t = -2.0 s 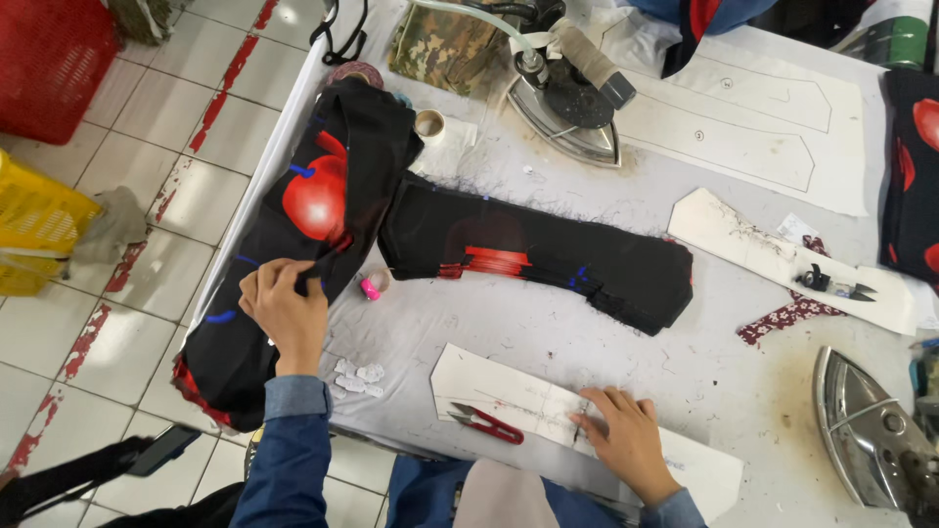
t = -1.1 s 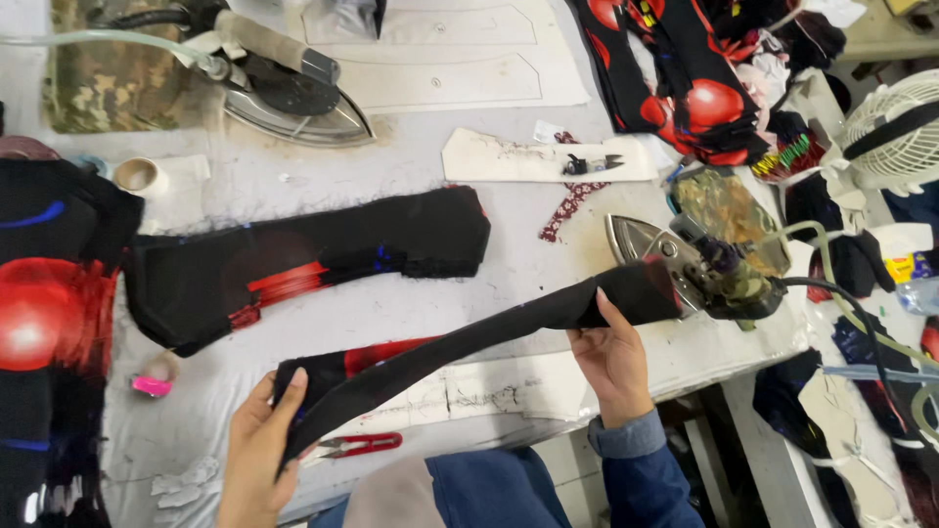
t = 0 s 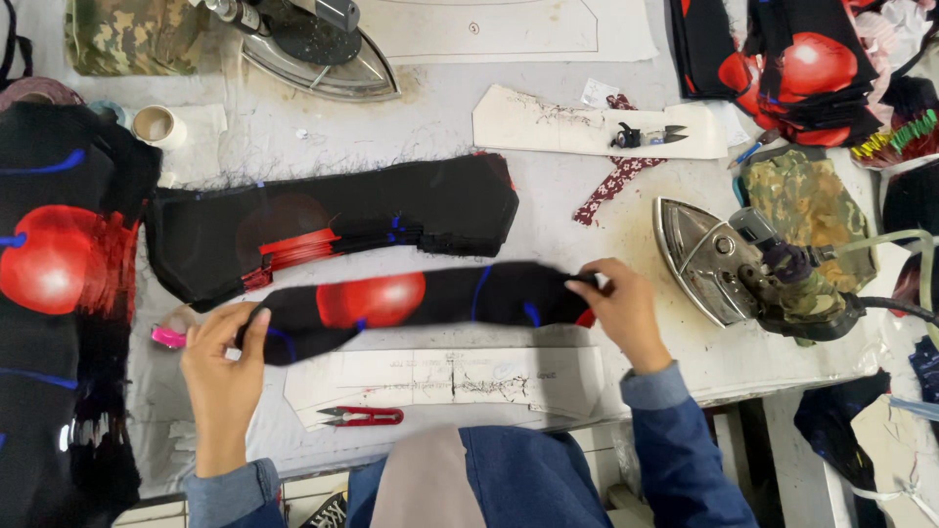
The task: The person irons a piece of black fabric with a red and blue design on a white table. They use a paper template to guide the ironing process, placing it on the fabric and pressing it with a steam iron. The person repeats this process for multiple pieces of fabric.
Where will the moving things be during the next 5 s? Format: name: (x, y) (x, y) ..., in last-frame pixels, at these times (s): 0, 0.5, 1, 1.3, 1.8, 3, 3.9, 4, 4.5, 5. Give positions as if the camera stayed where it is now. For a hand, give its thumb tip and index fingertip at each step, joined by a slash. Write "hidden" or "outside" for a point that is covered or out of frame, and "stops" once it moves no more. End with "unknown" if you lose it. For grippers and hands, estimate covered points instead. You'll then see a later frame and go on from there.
black fabric piece with red and blue print: (425, 298) (477, 312) (490, 312) (476, 308) (476, 308) (461, 274) stops
white paper template: (449, 378) (449, 378) (449, 378) (449, 378) (449, 378) (463, 306) stops
left hand: (266, 317)/(265, 317) (306, 365)/(340, 349) (356, 330)/(343, 313) (322, 302)/(326, 327) (330, 305)/(321, 293) (328, 304)/(310, 320) (336, 314)/(311, 328) (325, 314)/(311, 323) (328, 319)/(310, 307) (316, 325)/(303, 311)
right hand: (570, 283)/(579, 277) (634, 350)/(612, 333) (620, 286)/(623, 308) (626, 281)/(630, 301) (613, 286)/(621, 302) (602, 286)/(610, 284) (602, 296)/(620, 295) (619, 296)/(632, 289) (598, 338)/(599, 312) (584, 332)/(591, 314)

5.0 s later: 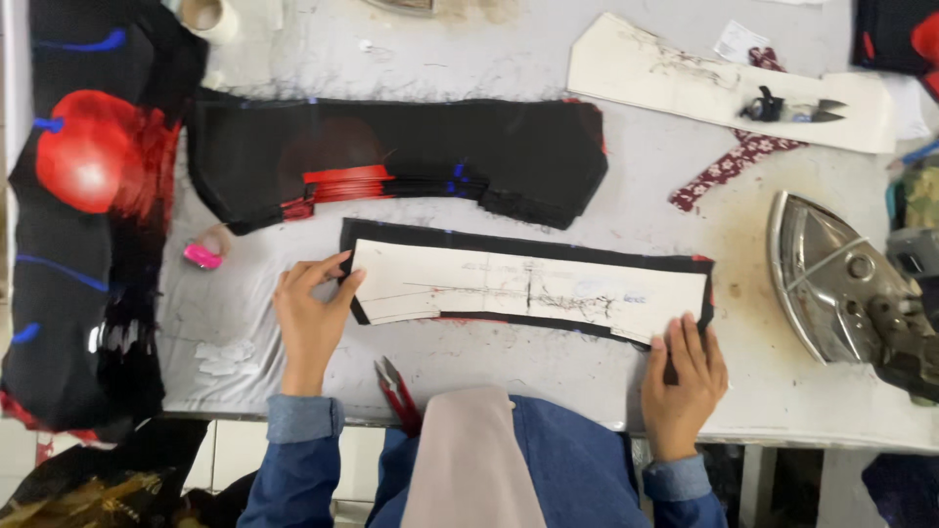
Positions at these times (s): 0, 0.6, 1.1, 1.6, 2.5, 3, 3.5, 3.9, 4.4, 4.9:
red thread snips: (396, 395) (396, 395) (396, 395) (396, 395) (396, 395) (410, 384) (424, 373) (634, 351) (624, 381) (608, 359)
left hand: (361, 273)/(351, 256) (368, 268)/(352, 254) (369, 268)/(361, 256) (373, 268)/(365, 258) (373, 272)/(364, 258) (362, 272)/(354, 271) (431, 378)/(417, 351) (577, 327)/(581, 301) (606, 351)/(621, 322) (608, 351)/(628, 326)
right hand: (658, 341)/(673, 322) (657, 342)/(676, 324) (658, 342)/(675, 324) (664, 345)/(679, 323) (664, 341)/(684, 324) (670, 342)/(698, 323) (546, 362)/(535, 347) (611, 351)/(597, 332) (639, 368)/(604, 380) (623, 352)/(592, 376)

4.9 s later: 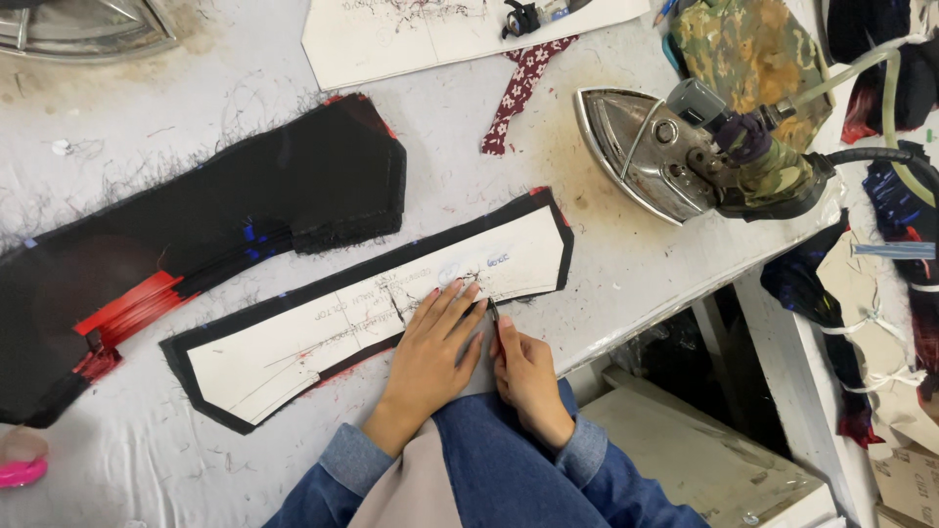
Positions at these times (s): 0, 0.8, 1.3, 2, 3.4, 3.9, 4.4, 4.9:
red thread snips: (494, 331) (491, 332) (446, 368) (319, 416) (348, 432) (313, 435) stops
steam iron with camouflage-wrapped handle: (693, 158) (693, 158) (693, 158) (693, 158) (693, 158) (693, 158) (687, 144) (670, 201)
left hand: (483, 332)/(488, 300) (481, 331)/(484, 300) (342, 341)/(360, 319) (306, 377)/(305, 352) (308, 376)/(305, 349) (426, 345)/(429, 320) (455, 310)/(442, 302) (456, 303)/(442, 308)
right hand: (504, 318)/(489, 354) (497, 317)/(490, 355) (451, 359)/(441, 387) (333, 400)/(337, 444) (350, 429)/(373, 450) (491, 307)/(482, 303) (616, 161)/(651, 111) (642, 176)/(671, 183)

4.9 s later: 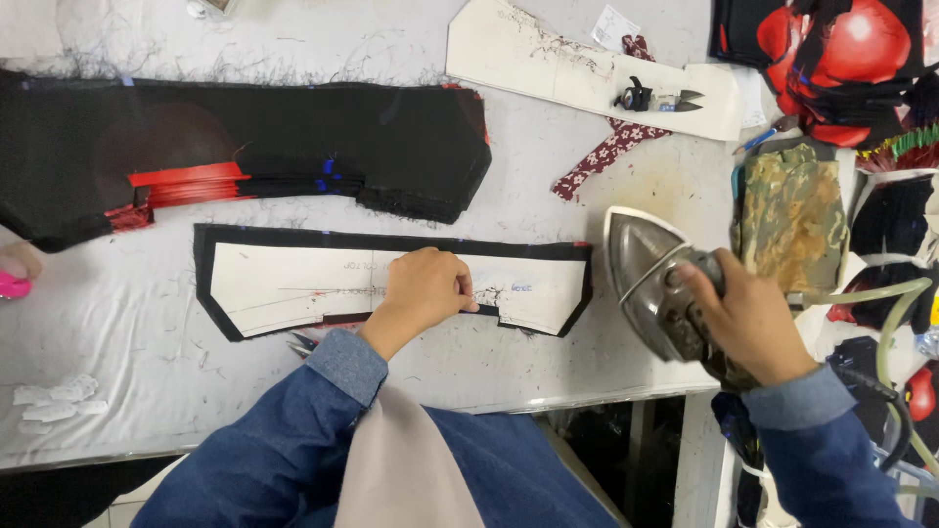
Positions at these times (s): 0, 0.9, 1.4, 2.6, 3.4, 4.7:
white paper template: (396, 282) (396, 282) (396, 282) (396, 282) (396, 282) (427, 285)
steam iron with camouflage-wrapped handle: (687, 301) (555, 338) (577, 373) (472, 347) (334, 348) (473, 507)
left hand: (477, 307)/(464, 306) (409, 318)/(396, 284) (403, 309)/(395, 286) (329, 308)/(322, 289) (230, 283)/(241, 262) (235, 330)/(175, 286)
right hand: (687, 274)/(705, 289) (517, 374)/(547, 342) (533, 396)/(570, 368) (465, 392)/(491, 359) (336, 370)/(378, 326) (499, 293)/(476, 279)

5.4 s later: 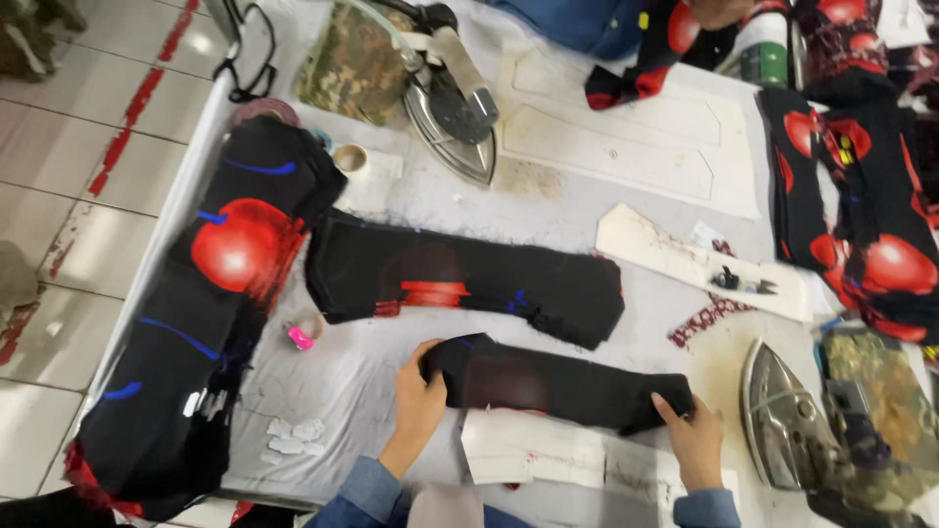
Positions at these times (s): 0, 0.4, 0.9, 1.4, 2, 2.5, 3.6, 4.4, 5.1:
black fabric piece with red and blue print: (550, 387) (481, 269) (468, 275) stops
black fabric piece with red and blue print: (208, 293) (208, 293) (208, 293) (208, 293) (218, 297) (226, 312) (345, 493) (369, 513) (375, 516)
small white sticker label: hidden hidden (182, 400) (161, 395) (186, 398) (212, 355) (311, 468) (360, 484) (362, 471)
left hand: (432, 376)/(445, 344) (349, 254)/(333, 243) (231, 429)/(241, 396) (149, 410)/(145, 415) (136, 416)/(130, 393) (164, 397)/(155, 369) (352, 504)/(351, 470) (379, 493)/(375, 515) (375, 497)/(380, 505)
right hand: (656, 394)/(666, 405) (602, 285)/(616, 283) (283, 361)/(279, 328) (264, 371)/(253, 343) (173, 383)/(180, 373) (202, 344)/(211, 331) (318, 466)/(323, 463) (381, 467)/(370, 476) (371, 461)/(367, 473)

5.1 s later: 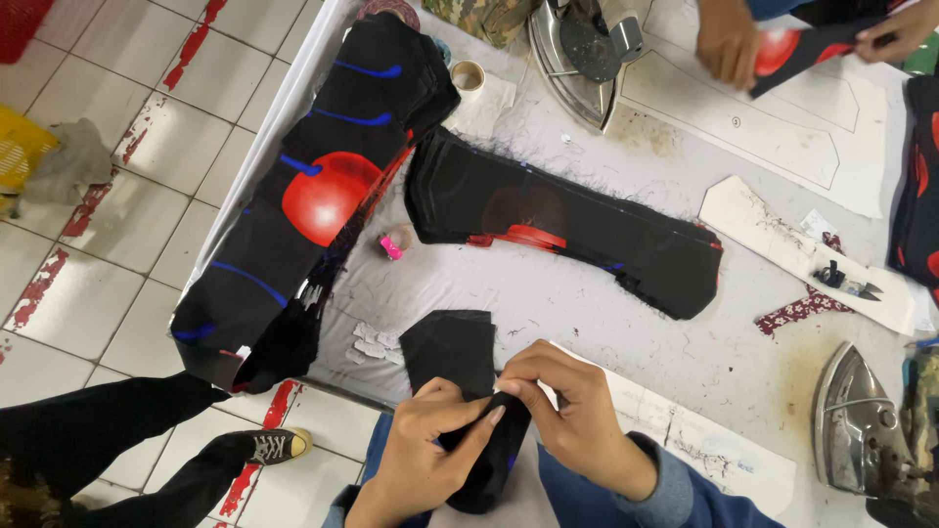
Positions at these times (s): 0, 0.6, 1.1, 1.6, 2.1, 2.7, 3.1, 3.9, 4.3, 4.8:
black fabric piece with red and blue print: (481, 433) (463, 431) (265, 505) (407, 423) (592, 395) (705, 346) (646, 362) (633, 355) stops
white paper template: (668, 430) (668, 430) (668, 430) (658, 420) (628, 442) (617, 445) stops
left hand: (498, 414)/(501, 422) (468, 424)/(453, 451) outside (430, 409)/(429, 411) (605, 413)/(597, 407) (565, 316)/(596, 315) (495, 328)/(514, 288) (512, 297)/(514, 288) (515, 295)/(513, 290) (525, 388)/(486, 385)
right hand: (506, 379)/(496, 390) (493, 357)/(488, 377) (375, 354)/(382, 358) (636, 392)/(655, 381) (621, 427)/(640, 395) (851, 423)/(845, 416) (781, 470)/(768, 442) (764, 392)/(765, 414) (765, 391)/(765, 414) (730, 476)/(761, 486)

